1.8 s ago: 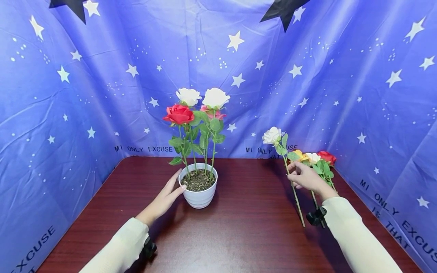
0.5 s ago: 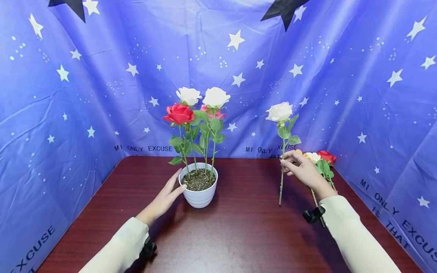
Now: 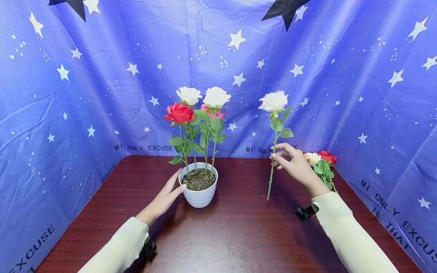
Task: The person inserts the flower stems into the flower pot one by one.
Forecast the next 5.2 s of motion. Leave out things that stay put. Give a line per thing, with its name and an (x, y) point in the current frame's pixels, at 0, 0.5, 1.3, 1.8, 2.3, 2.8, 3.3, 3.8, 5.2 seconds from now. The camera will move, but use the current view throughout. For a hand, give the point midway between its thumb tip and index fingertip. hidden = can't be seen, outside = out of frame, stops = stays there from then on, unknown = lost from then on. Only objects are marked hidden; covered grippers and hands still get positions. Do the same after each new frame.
large white rose: (276, 133) (262, 126) (241, 114) (224, 112) (210, 115) (202, 120) (201, 121) (198, 125) (199, 130)
right hand: (277, 154) (262, 149) (238, 139) (221, 136) (210, 137) (203, 140) (201, 139) (200, 145) (202, 153)

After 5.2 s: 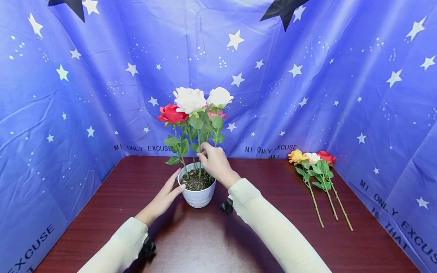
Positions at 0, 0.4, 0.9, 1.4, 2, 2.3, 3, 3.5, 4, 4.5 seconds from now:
right hand: (201, 153) (198, 155) (197, 155) (197, 156) (197, 156) (197, 156) (197, 155) (199, 155) (201, 156) (215, 158)

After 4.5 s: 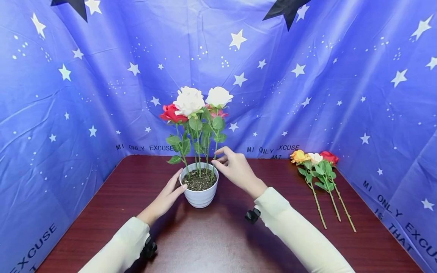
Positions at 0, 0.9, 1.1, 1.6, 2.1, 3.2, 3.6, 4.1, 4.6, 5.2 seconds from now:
yellow rose: (311, 181) (311, 181) (311, 181) (311, 181) (311, 181) (309, 182) (307, 182) (308, 182) (308, 175) (306, 162)
right hand: (217, 158) (264, 161) (278, 162) (303, 168) (311, 178) (317, 189) (315, 190) (315, 189) (315, 183) (312, 171)

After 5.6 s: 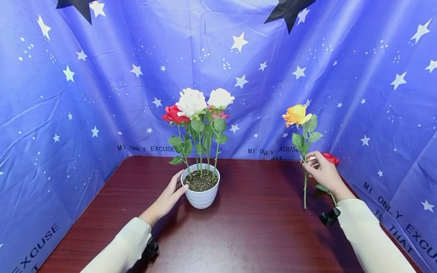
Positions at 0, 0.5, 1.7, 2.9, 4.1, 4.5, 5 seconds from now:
yellow rose: (304, 149) (296, 137) (253, 124) (211, 124) (188, 133) (188, 139) (185, 141)
right hand: (309, 162) (298, 154) (254, 145) (212, 144) (192, 149) (189, 155) (188, 159)

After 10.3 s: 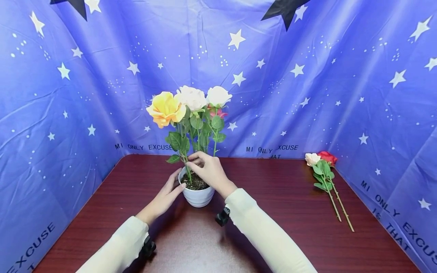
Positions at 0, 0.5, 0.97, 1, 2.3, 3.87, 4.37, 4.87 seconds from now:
right hand: (190, 162) (195, 163) (205, 162) (206, 162) (279, 164) (333, 186) (329, 189) (327, 186)

